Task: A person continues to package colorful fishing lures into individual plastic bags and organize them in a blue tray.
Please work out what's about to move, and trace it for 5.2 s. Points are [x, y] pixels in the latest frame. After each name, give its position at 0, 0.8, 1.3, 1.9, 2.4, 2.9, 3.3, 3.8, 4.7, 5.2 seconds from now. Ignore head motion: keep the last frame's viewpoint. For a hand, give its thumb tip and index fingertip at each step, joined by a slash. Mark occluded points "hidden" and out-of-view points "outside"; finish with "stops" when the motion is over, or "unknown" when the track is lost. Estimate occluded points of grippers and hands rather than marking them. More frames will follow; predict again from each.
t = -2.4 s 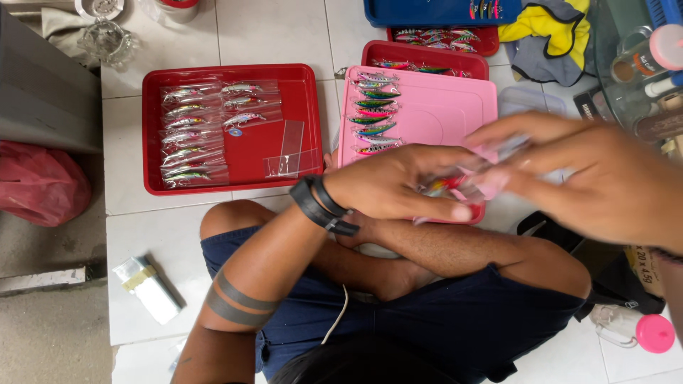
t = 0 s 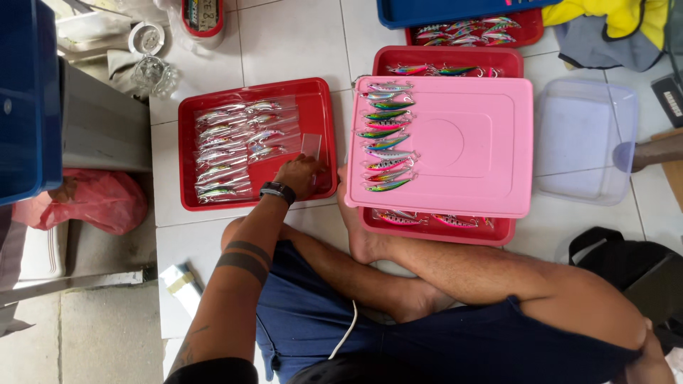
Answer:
green and yellow fishing lure: [388, 185] [388, 185] [388, 185] [388, 185] [388, 185] [388, 185] [388, 185] [388, 185] [388, 185] [417, 183]
clear plastic bag: hidden [282, 172] [360, 189] [392, 203] [368, 197] [365, 187] [349, 228] [352, 238] [335, 234] [310, 235]
left hand: [321, 187]/[319, 174] [304, 165]/[304, 161] [364, 239]/[366, 224] [390, 255]/[388, 241] [370, 241]/[367, 240] [359, 228]/[356, 233] [370, 241]/[361, 208] [380, 233]/[387, 230] [343, 242]/[330, 237] [334, 242]/[324, 226]
right hand: outside/[661, 299] [389, 229]/[388, 214] [363, 239]/[372, 222] [394, 254]/[394, 241] [375, 243]/[372, 234] [383, 231]/[361, 217] [368, 245]/[365, 239] [382, 245]/[400, 237] [388, 218]/[380, 189] [381, 191]/[372, 181]

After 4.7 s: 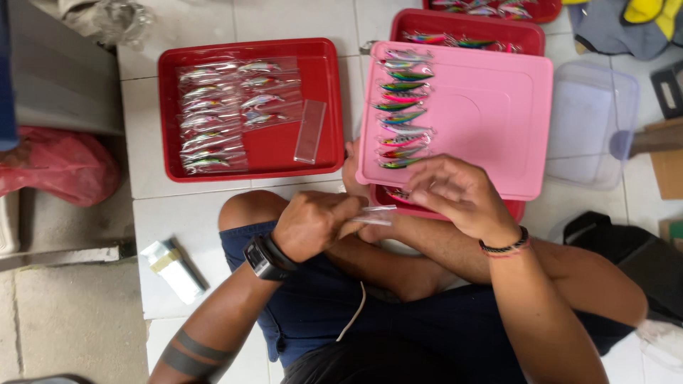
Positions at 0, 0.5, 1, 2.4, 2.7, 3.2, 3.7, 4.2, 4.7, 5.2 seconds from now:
green and yellow fishing lure: [399, 163] [443, 163] [516, 163] [507, 193] [504, 188] [537, 200] [552, 221] [503, 215] [457, 173] [364, 172]
clear plastic bag: [368, 215] [348, 215] [395, 196] [457, 220] [456, 214] [472, 223] [535, 247] [528, 242] [478, 176] [380, 130]
left hand: [369, 224]/[352, 217] [361, 223]/[350, 206] [402, 206]/[389, 181] [468, 233]/[448, 197] [477, 219]/[448, 195] [482, 219]/[457, 186] [524, 291]/[487, 196] [524, 269]/[490, 190] [523, 218]/[481, 160] [414, 135]/[431, 110]
right hand: [414, 199]/[406, 169] [391, 170]/[382, 159] [557, 131]/[574, 117] [534, 167]/[616, 168] [514, 166]/[595, 170] [599, 220]/[644, 232] [607, 234]/[640, 242] [627, 282]/[572, 222] [496, 178]/[468, 161] [446, 98]/[416, 88]

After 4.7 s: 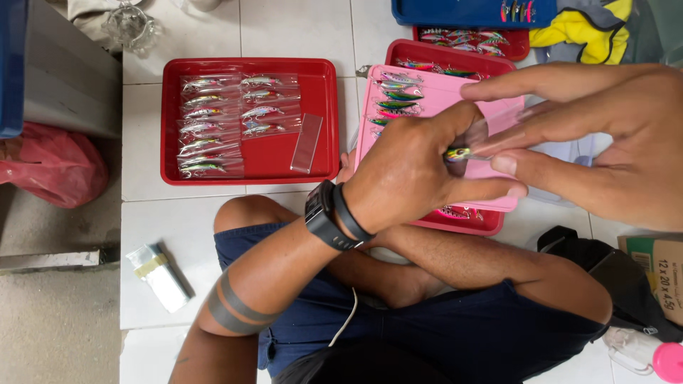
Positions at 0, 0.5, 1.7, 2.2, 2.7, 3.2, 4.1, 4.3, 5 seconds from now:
green and yellow fishing lure: [456, 155] [371, 149] hidden hidden [264, 139] stops
clear plastic bag: [480, 139] [389, 102] [256, 138] [271, 137] stops
clear plastic bag: hidden hidden hidden [312, 161] [313, 184] [340, 159] [479, 138] [438, 115] [375, 178]
flat clear plastic bags: [306, 143] [306, 143] [311, 143] [313, 138] [319, 133] [335, 145] [508, 135] [461, 157] [461, 157]
left hand: [511, 190]/[475, 145] [423, 118]/[437, 99] [277, 141]/[282, 140] [290, 134]/[288, 128] [312, 152]/[306, 153] [322, 178]/[323, 176] [470, 133]/[478, 128] [419, 111]/[420, 110] [322, 209]/[310, 221]
right hand: [490, 153]/[467, 139] [447, 91]/[423, 83] [299, 174]/[302, 157] [307, 168]/[315, 167] [311, 189]/[316, 184] [355, 138]/[350, 126] [503, 151]/[504, 147] [475, 174]/[470, 164] [538, 229]/[554, 192]

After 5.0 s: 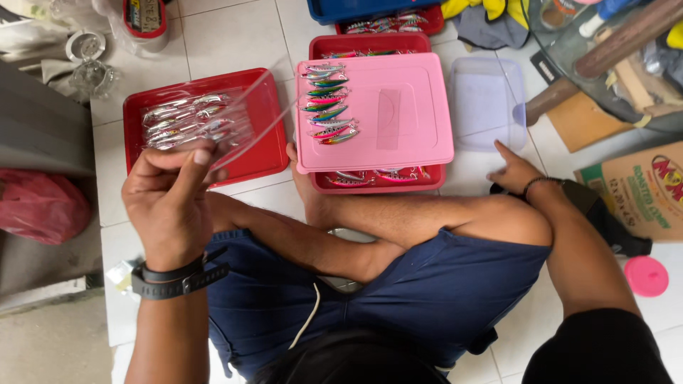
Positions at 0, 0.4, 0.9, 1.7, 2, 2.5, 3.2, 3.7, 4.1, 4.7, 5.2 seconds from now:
clear plastic bag: [243, 119] [255, 138] hidden hidden hidden hidden outside outside outside [332, 3] [328, 0]
translucent plastic container: [487, 105] [498, 134] [585, 199] outside outside [447, 292] hidden hidden hidden hidden hidden
left hand: [199, 152]/[191, 164] [201, 158]/[157, 155] [273, 78]/[235, 102] [307, 154]/[297, 160] [409, 149]/[400, 156] [308, 33]/[314, 36] [278, 10]/outside [287, 20]/[283, 12] [310, 27]/[308, 19] [325, 35]/[323, 28] [317, 41]/[312, 39]
right hand: [488, 176]/[496, 140] [514, 172]/[515, 162] [629, 281]/[634, 271] outside outside [393, 73]/[396, 34] [290, 18]/[286, 4] [294, 24]/[295, 22] [313, 27]/[312, 21] [337, 46]/[337, 42] [331, 40]/[329, 33]

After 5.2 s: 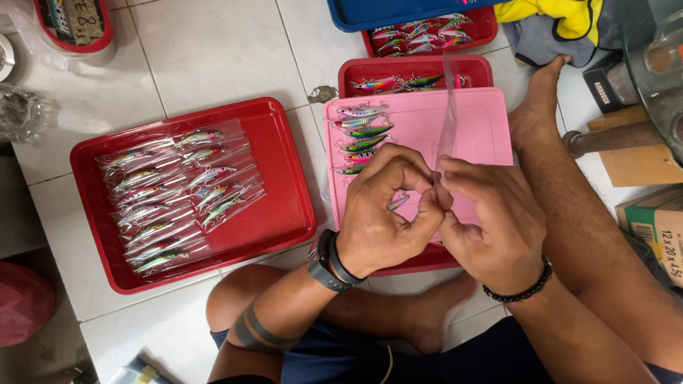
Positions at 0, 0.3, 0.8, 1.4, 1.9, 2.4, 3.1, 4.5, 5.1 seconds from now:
red-headed silver fishing lure: [380, 209] [380, 209] [380, 209] [380, 209] [380, 209] [373, 213] [417, 218] [459, 202] [461, 201]
pink black-spotted fishing lure: [378, 200] [378, 200] [378, 200] [378, 200] [378, 200] [378, 200] [378, 200] [378, 200] [417, 190]
clear plastic bag: [446, 128] [432, 195] [441, 204] [445, 209] [373, 155] [363, 157] [387, 163] [389, 168] [392, 168]
left hand: [429, 194]/[426, 196] [439, 194]/[455, 151] [430, 176]/[434, 178] [446, 210]/[424, 192] [385, 169]/[370, 150] [378, 171]/[355, 146] [396, 179]/[382, 156] [397, 178]/[386, 159] [401, 180]/[392, 164]
right hand: [444, 184]/[445, 176] [435, 197]/[441, 198] [424, 206]/[447, 206] [437, 206]/[450, 183] [463, 163]/[460, 146] [381, 219]/[370, 212] [435, 220]/[446, 208] [465, 208]/[462, 198] [465, 205]/[466, 196]

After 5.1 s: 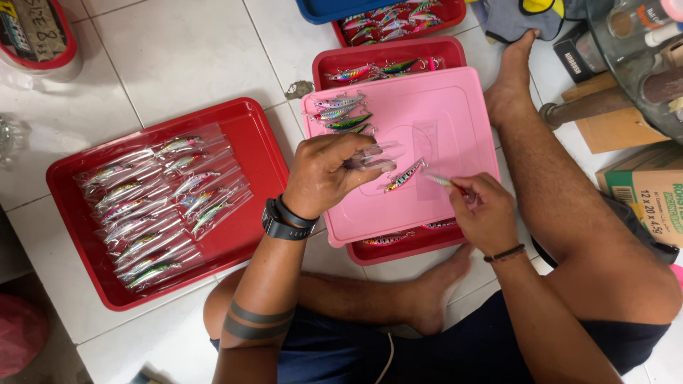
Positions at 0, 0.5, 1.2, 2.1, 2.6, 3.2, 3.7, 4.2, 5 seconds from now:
red-headed silver fishing lure: [447, 183] [452, 185] [501, 167] [485, 173] [446, 170] [391, 166] [439, 176] [418, 195] [381, 206]
clear plastic bag: [374, 156] [373, 161] [387, 172] [383, 184] [376, 191] [379, 178] [405, 192] [407, 204] [394, 203]
left hand: [384, 166]/[373, 151] [388, 188]/[375, 153] [407, 200]/[381, 162] [412, 213]/[367, 171] [410, 222]/[360, 174] [416, 219]/[364, 163] [391, 226]/[401, 175] [396, 240]/[407, 192] [406, 223]/[416, 175]
right hand: [451, 186]/[451, 178] [457, 184]/[460, 178] [523, 174]/[528, 157] [535, 181]/[531, 138] [460, 175]/[465, 138] [400, 166]/[406, 134] [499, 174]/[500, 139] [472, 190]/[487, 174] [422, 196]/[399, 193]

